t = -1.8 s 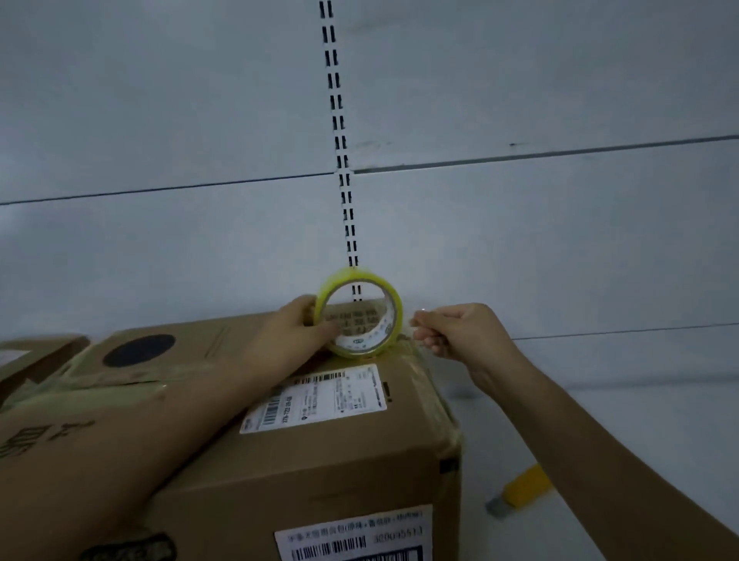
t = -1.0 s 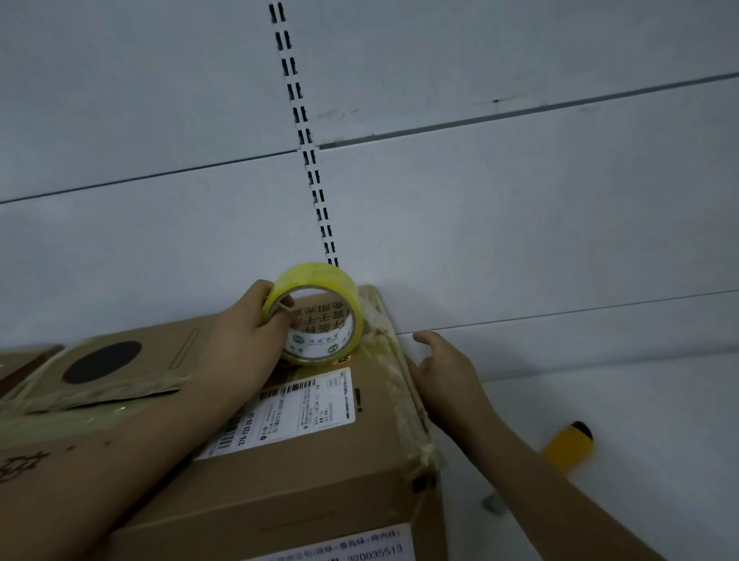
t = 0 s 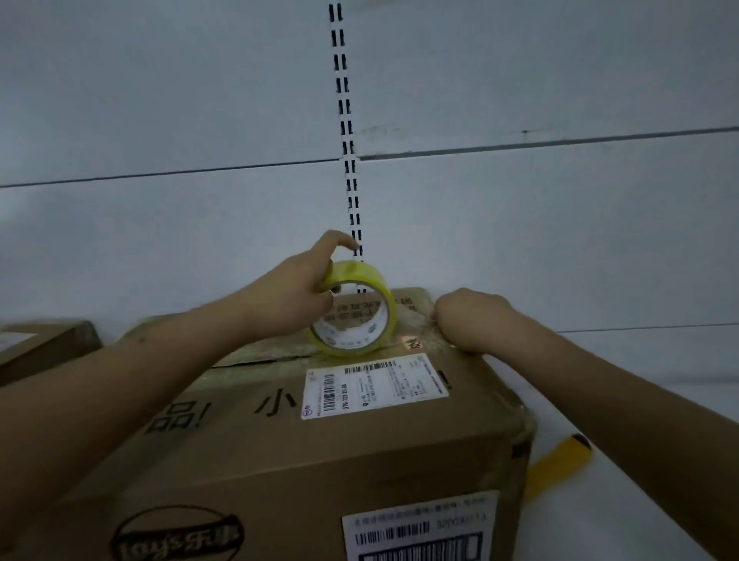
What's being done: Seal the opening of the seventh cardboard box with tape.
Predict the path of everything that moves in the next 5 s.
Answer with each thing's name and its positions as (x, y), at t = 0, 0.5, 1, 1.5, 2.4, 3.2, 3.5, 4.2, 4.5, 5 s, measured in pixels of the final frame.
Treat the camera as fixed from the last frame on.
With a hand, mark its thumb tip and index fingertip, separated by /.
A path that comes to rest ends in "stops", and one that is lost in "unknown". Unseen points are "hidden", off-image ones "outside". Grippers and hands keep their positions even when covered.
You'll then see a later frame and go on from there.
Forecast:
yellowish roll of clear packing tape: (352, 310) (251, 331) (219, 338) (117, 351) (122, 338) outside outside outside outside outside
brown Lay's cardboard box: (289, 440) (267, 434) (276, 438) (256, 446) (253, 439) (269, 462) stops
left hand: (327, 291)/(358, 251) (299, 325)/(321, 264) (292, 312)/(323, 279) (208, 306)/(255, 334) (178, 321)/(206, 286) outside/(48, 316) outside/(74, 367) (31, 423)/(99, 380) (22, 423)/(89, 375) (32, 436)/(81, 391)
right hand: (454, 320)/(450, 329) (448, 306)/(452, 299) (409, 322)/(419, 299) (387, 323)/(378, 296) (313, 330)/(333, 300) (307, 329)/(324, 302) (306, 329)/(323, 301) (89, 351)/(119, 321) (55, 362)/(102, 326) (52, 370)/(101, 328)

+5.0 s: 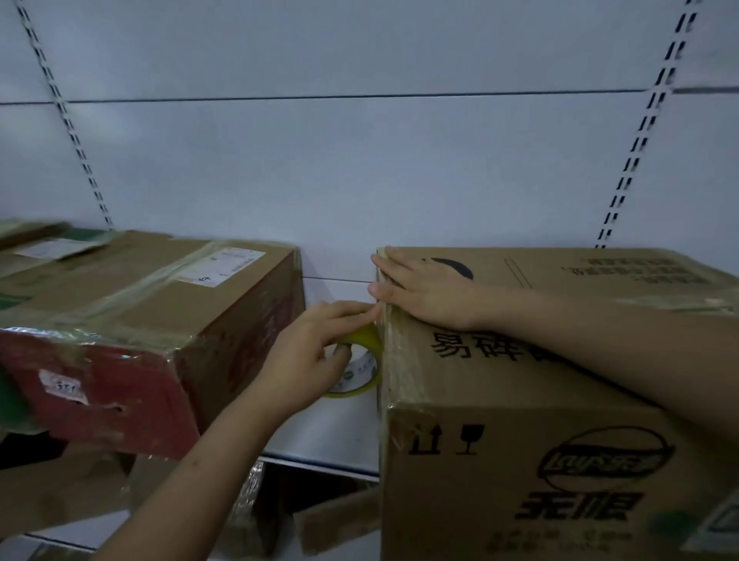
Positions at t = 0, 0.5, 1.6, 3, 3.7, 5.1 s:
yellowish roll of clear packing tape: (349, 360) (310, 353) hidden (299, 354) (539, 386) (613, 374)
brown Lay's cardboard box: (577, 399) (553, 408) (614, 391) (518, 409) (721, 421) outside
yellow utility knife: hidden hidden outside (698, 362) outside outside
left hand: (340, 346)/(383, 310) (351, 309)/(356, 317) outside (444, 405)/(483, 407) (594, 349)/(584, 361) (659, 355)/(657, 361)
right hand: (367, 286)/(371, 252) (384, 309)/(404, 252) outside (704, 385)/(700, 377) outside outside

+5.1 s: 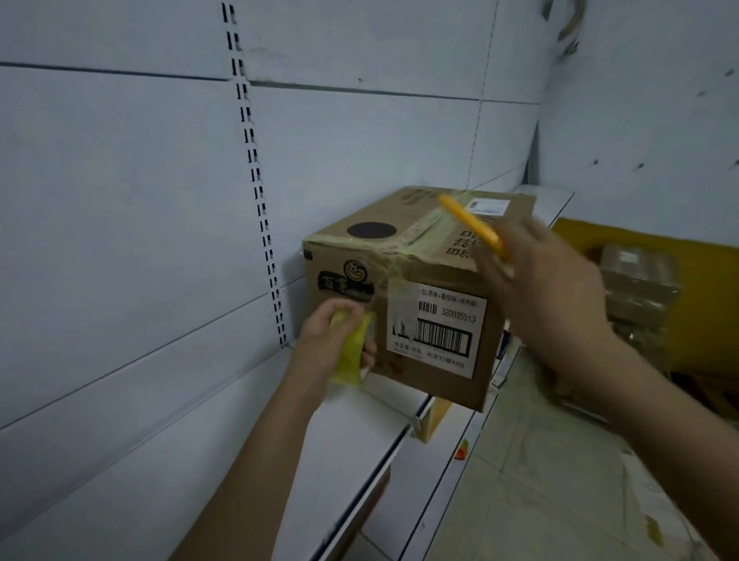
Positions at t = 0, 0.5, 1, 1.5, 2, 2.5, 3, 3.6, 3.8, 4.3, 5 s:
yellowish roll of clear packing tape: (350, 345) (368, 294) (268, 357) (262, 394) (287, 384) (328, 342) (393, 298) (338, 248) (353, 214) (354, 220) (370, 248)
brown Lay's cardboard box: (421, 283) (427, 278) (435, 270) (435, 270) (435, 270) (446, 271) (478, 255) stops
yellow utility knife: (476, 227) (500, 225) (342, 290) (336, 392) stops
left hand: (363, 310)/(363, 314) (364, 267)/(363, 266) (251, 330)/(251, 329) (252, 361)/(250, 364) (272, 332)/(288, 349) (336, 292)/(341, 309) (425, 275)/(424, 277) (381, 242)/(391, 220) (387, 209)/(387, 195) (391, 212)/(388, 208) (382, 234)/(409, 210)
right hand: (476, 242)/(487, 237) (492, 244)/(488, 255) (350, 306)/(358, 275) (344, 303)/(346, 258) (328, 324)/(325, 304) (450, 268)/(463, 251) (419, 257)/(422, 239) (622, 222)/(624, 235) (623, 229)/(622, 240) (606, 236)/(603, 247) (564, 243)/(559, 219)

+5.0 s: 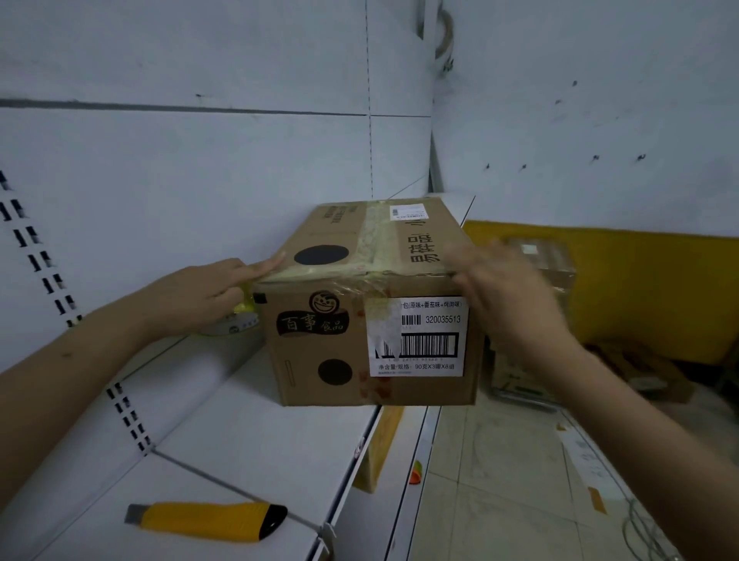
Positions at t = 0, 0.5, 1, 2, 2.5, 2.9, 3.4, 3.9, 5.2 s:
yellowish roll of clear packing tape: (229, 312) (236, 314) (243, 312) (241, 306) (257, 319) (348, 335) (406, 309) (443, 290) (396, 288)
brown Lay's cardboard box: (369, 298) (369, 298) (369, 298) (369, 298) (394, 298) (423, 290) (431, 267) (431, 242) (428, 237)
yellow utility knife: (208, 519) (208, 519) (208, 519) (194, 524) (418, 252) (503, 239) (468, 222) (496, 211) (430, 258)
left hand: (249, 287)/(281, 252) (263, 285)/(289, 254) (256, 281)/(264, 260) (249, 285)/(243, 301) (276, 291)/(275, 304) (372, 303)/(357, 325) (432, 272)/(423, 269) (475, 268)/(463, 267) (415, 262)/(419, 265)
right hand: (462, 270)/(454, 242) (379, 273)/(368, 237) (280, 276)/(285, 261) (214, 540)/(218, 510) (394, 259)/(426, 255) (500, 250)/(504, 265) (458, 237)/(456, 246) (488, 223)/(482, 223) (436, 269)/(436, 270)

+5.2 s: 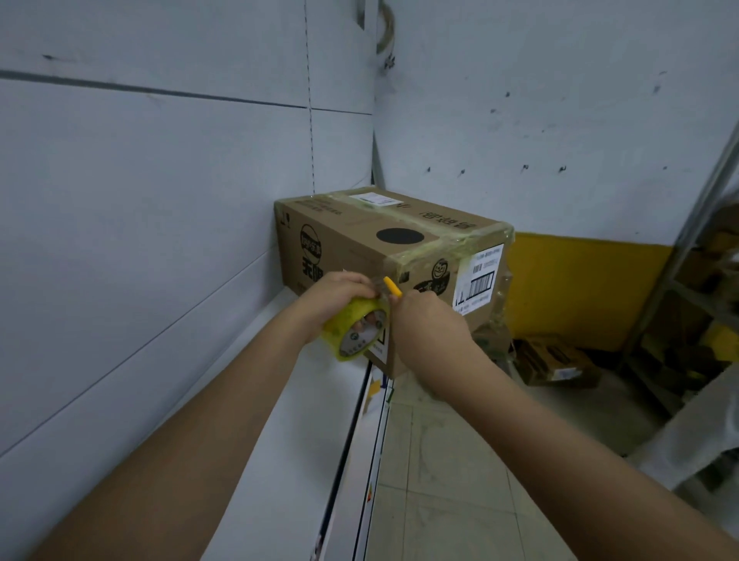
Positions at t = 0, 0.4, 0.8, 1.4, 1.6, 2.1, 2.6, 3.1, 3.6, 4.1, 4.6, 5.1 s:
yellowish roll of clear packing tape: (354, 326) (319, 337) (325, 304) (378, 285) (361, 292) (202, 282) (404, 196) (467, 217) (421, 227) (380, 240) (414, 215) (445, 225)
brown Lay's cardboard box: (393, 266) (393, 266) (394, 269) (397, 271) (402, 273) (308, 291) (303, 290) (283, 304) (283, 304) (283, 304) (283, 304) (333, 309)
yellow utility knife: (395, 290) (376, 300) (499, 213) (524, 237) (512, 235) (453, 270) (443, 262) (479, 226) (432, 223) (376, 234) (394, 219) (414, 202)
left hand: (377, 293)/(381, 298) (339, 300)/(343, 307) (331, 265)/(334, 271) (395, 259)/(389, 266) (367, 263)/(360, 268) (215, 255)/(201, 256) (419, 155)/(412, 159) (475, 194)/(468, 197) (418, 211)/(418, 214) (371, 225)/(371, 230) (403, 200)/(401, 204) (432, 206)/(430, 212)
right hand: (403, 303)/(400, 302) (380, 313)/(383, 317) (488, 227)/(492, 216) (517, 237)/(510, 234) (507, 240)/(503, 246) (439, 256)/(423, 253) (433, 245)/(421, 237) (474, 215)/(462, 222) (421, 223)/(420, 224) (366, 252)/(358, 246) (358, 213)/(339, 194) (391, 219)/(372, 203)

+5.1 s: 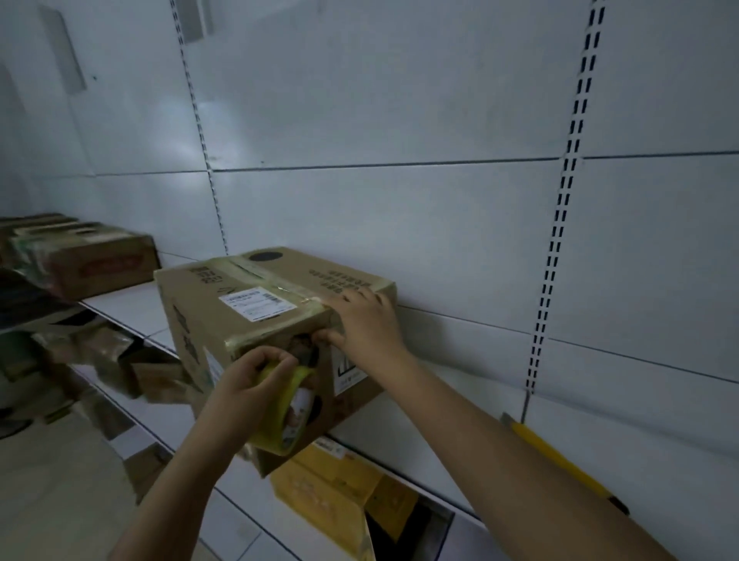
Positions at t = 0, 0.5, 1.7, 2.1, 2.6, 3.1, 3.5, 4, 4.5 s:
yellowish roll of clear packing tape: (283, 407) (268, 379) (190, 366) (197, 381) (214, 377) (224, 383) (240, 377) (248, 373) (260, 375)
left hand: (296, 353)/(302, 362) (308, 350)/(306, 331) (237, 348)/(239, 302) (245, 353)/(253, 321) (260, 341)/(262, 312) (264, 326)/(271, 310) (277, 320)/(281, 308) (264, 309)/(280, 307) (289, 327)/(270, 297)
right hand: (317, 327)/(323, 292) (288, 319)/(304, 324) (405, 275)/(407, 279) (391, 289)/(389, 292) (333, 284)/(347, 271) (331, 289)/(361, 269) (360, 269)/(386, 269) (275, 278)/(275, 293) (283, 328)/(286, 294)

